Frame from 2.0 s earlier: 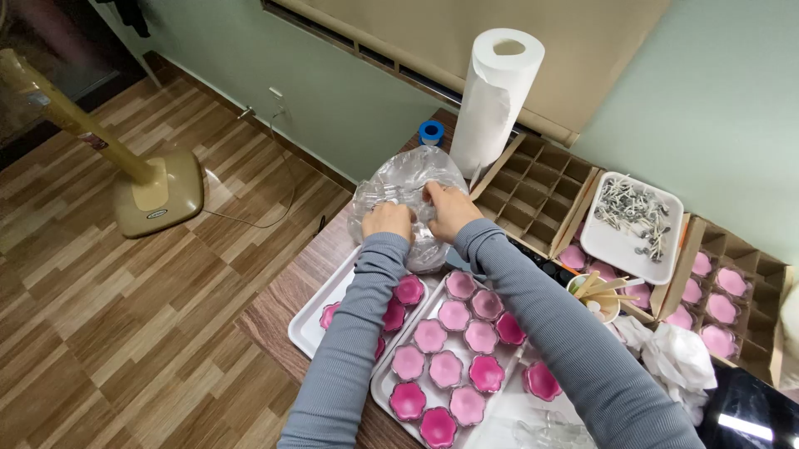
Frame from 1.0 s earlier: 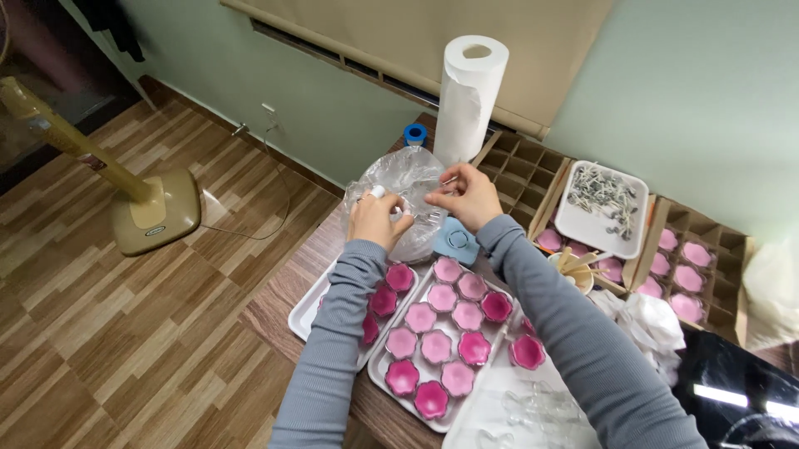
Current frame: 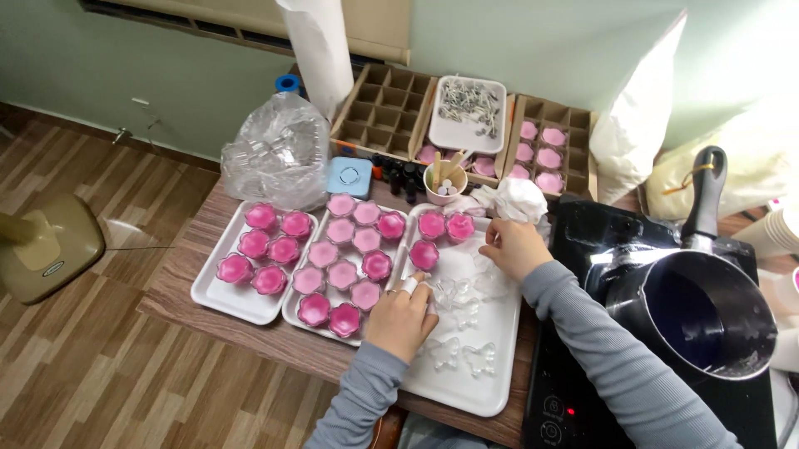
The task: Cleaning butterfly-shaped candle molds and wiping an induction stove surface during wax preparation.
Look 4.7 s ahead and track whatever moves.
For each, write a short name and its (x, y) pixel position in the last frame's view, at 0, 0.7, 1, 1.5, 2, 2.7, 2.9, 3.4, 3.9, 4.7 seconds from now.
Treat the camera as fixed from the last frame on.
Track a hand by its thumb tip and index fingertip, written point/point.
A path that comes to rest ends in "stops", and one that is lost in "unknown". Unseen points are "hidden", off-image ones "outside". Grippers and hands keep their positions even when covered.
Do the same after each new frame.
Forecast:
white crumpled paper towel: (519, 200) (519, 200) (519, 200) (519, 200) (519, 200) (520, 199) (517, 199) (527, 192) (535, 183) (535, 383)
clear butterfly mold: (431, 288) (455, 276) (458, 280) (459, 279) hidden hidden hidden hidden hidden (449, 272)
clear butterfly mold: (484, 258) (484, 269) (491, 304) (480, 323) hidden hidden hidden hidden hidden (488, 287)
left hand: (433, 313)/(424, 295) (442, 310)/(433, 293) (445, 299)/(436, 283) (445, 295)/(437, 279) (472, 279)/(472, 267) (494, 288)/(492, 272) (493, 289)/(494, 272) (497, 305)/(490, 285) (501, 291)/(493, 258) (514, 359)/(526, 344)
right hand: (482, 251)/(492, 242) (489, 261)/(483, 254) (499, 287)/(487, 287) (497, 317)/(479, 316) (500, 291)/(494, 251) (527, 213)/(538, 195) (535, 206)/(535, 204) (545, 197)/(545, 182) (562, 172)/(559, 168) (580, 384)/(566, 361)

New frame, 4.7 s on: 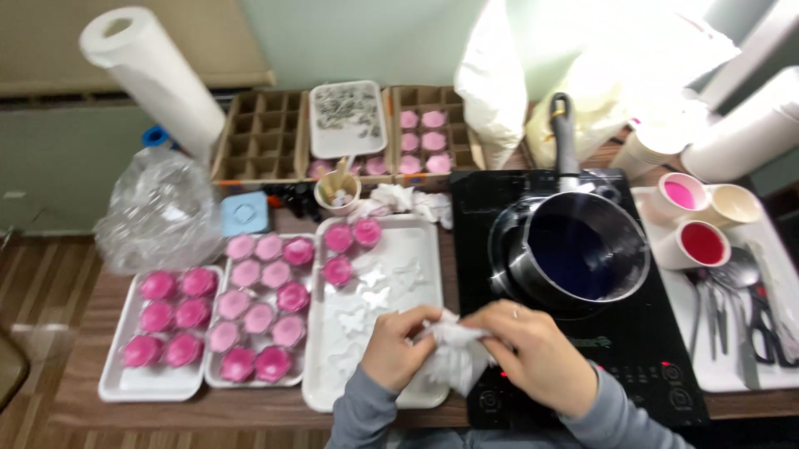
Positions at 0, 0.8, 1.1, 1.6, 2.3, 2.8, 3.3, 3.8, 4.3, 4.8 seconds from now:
white crumpled paper towel: (454, 352) (493, 313) (480, 330) (629, 323) (636, 296) (611, 203) (637, 272) (597, 183) (643, 300) (577, 348)
left hand: (434, 335)/(441, 317) (428, 325)/(434, 303) (427, 324)/(435, 304) (437, 319)/(442, 301) (451, 313)/(458, 298) (477, 315)/(486, 301) (469, 307)/(479, 290) (469, 303)/(480, 291) (482, 308)/(492, 295) (470, 321)/(480, 308)
right hand: (483, 340)/(466, 324) (497, 353)/(497, 306) (482, 373)/(465, 330) (617, 342)/(615, 301) (632, 316)/(613, 282) (615, 244)/(597, 207) (630, 297)/(611, 265) (593, 211)/(584, 178) (645, 331)/(621, 291) (581, 394)/(563, 339)

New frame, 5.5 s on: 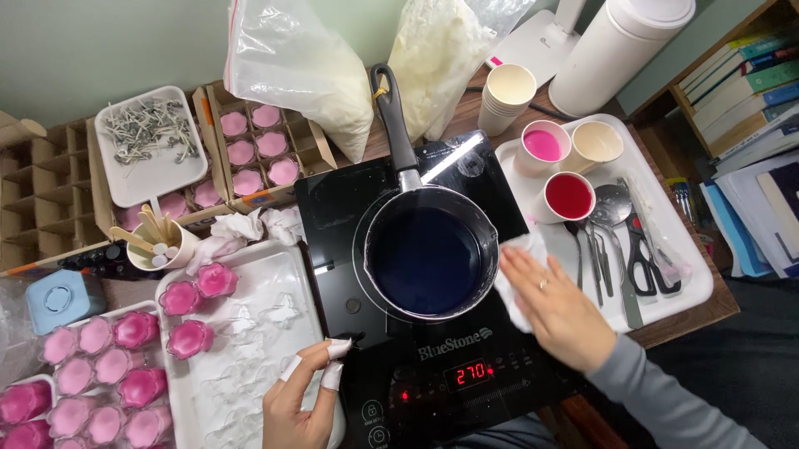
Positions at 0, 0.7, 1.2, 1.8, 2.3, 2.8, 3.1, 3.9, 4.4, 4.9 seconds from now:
white crumpled paper towel: (519, 277) (564, 342) (579, 364) (580, 368) (578, 383) (503, 408) (499, 414) (470, 432) stops
left hand: (335, 367)/(342, 349) (374, 377)/(375, 354) (376, 380)/(378, 356) (383, 382)/(385, 359) (387, 384)/(389, 358) (388, 392)/(390, 365) (381, 394)/(383, 366) (371, 404)/(372, 375) stops
right hand: (519, 298)/(503, 257) (602, 335)/(577, 338) (604, 350)/(557, 346) (601, 356)/(554, 354) (591, 369)/(546, 371) (507, 399)/(477, 406) (502, 400)/(475, 404) (462, 415)/(429, 411) (465, 423)/(437, 421) (468, 418)/(433, 417)

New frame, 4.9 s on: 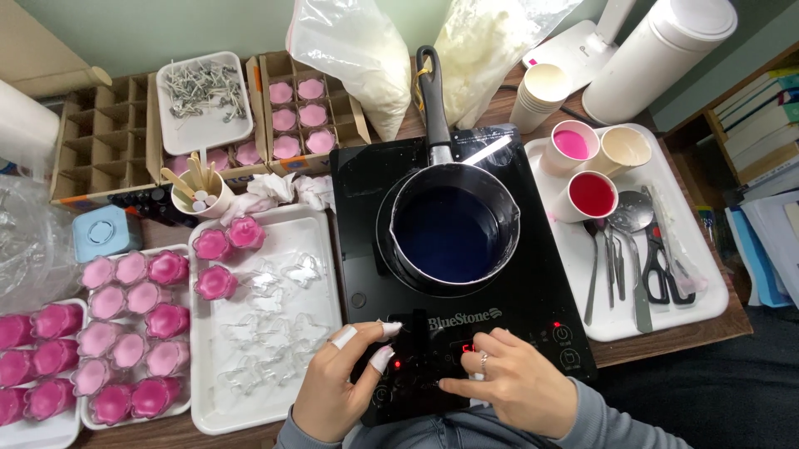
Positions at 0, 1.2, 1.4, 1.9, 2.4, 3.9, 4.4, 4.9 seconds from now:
white crumpled paper towel: (478, 399) (473, 403) (476, 402) (561, 279) (528, 207) (543, 233) (443, 311) (407, 307)
left hand: (386, 351)/(389, 327) (401, 348)/(403, 324) (396, 347)/(399, 323) (398, 350)/(399, 324) (397, 345)/(401, 321) (381, 343)/(381, 318) (391, 354)/(391, 327) (421, 353)/(404, 314)
right hand: (478, 386)/(444, 381) (468, 386)/(430, 381) (472, 391)/(441, 385) (587, 279)/(573, 259) (532, 233)/(522, 214) (564, 254)/(527, 230) (480, 333)/(431, 316) (424, 348)/(422, 329)

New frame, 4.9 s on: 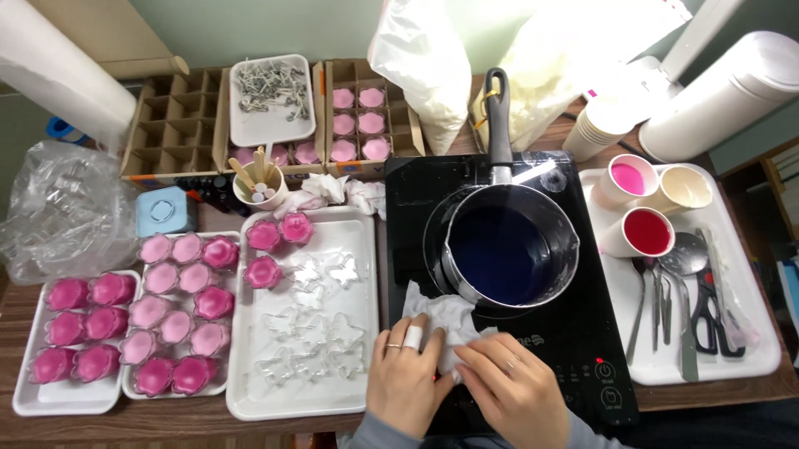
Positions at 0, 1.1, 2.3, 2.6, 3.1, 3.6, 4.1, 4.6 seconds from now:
white crumpled paper towel: (443, 324) (425, 183) (444, 163) (443, 176) (402, 191) (416, 319) (440, 355) (393, 296)
left hand: (451, 372)/(439, 330) (416, 176)/(416, 177) (442, 159)/(446, 142) (438, 178)/(445, 173) (396, 193)/(401, 191) (407, 315)/(410, 313) (413, 359)/(431, 326) (373, 301)/(358, 265)
right hand: (459, 368)/(458, 349) (492, 359)/(490, 357) (519, 317)/(516, 305) (527, 313)/(524, 302) (535, 306)/(529, 300) (529, 321)/(525, 316) (452, 394)/(439, 331) (441, 292)/(400, 272)

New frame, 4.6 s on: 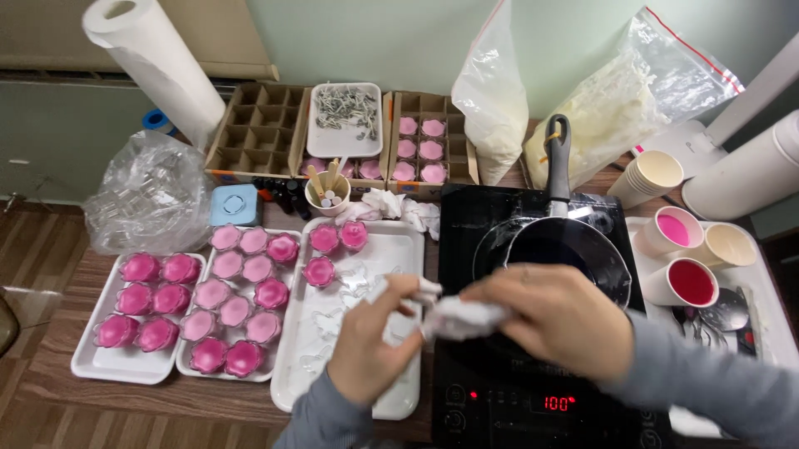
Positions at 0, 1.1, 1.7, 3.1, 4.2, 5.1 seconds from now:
white crumpled paper towel: (459, 318) (407, 197) (398, 195) stops
pink-stained crumpled tissue: (385, 203) (405, 204) (386, 190) (383, 228) (384, 249) (402, 242)
left hand: (435, 322)/(427, 285) (393, 196)/(393, 198) (369, 190)/(368, 177) (358, 244)/(342, 218) (379, 258)/(368, 230) (408, 282)/(365, 232)
right hand: (503, 322)/(469, 297) (437, 214)/(429, 209) (404, 197)/(408, 178) (395, 197)/(400, 182) (397, 247)/(388, 242) (419, 255)/(388, 225)

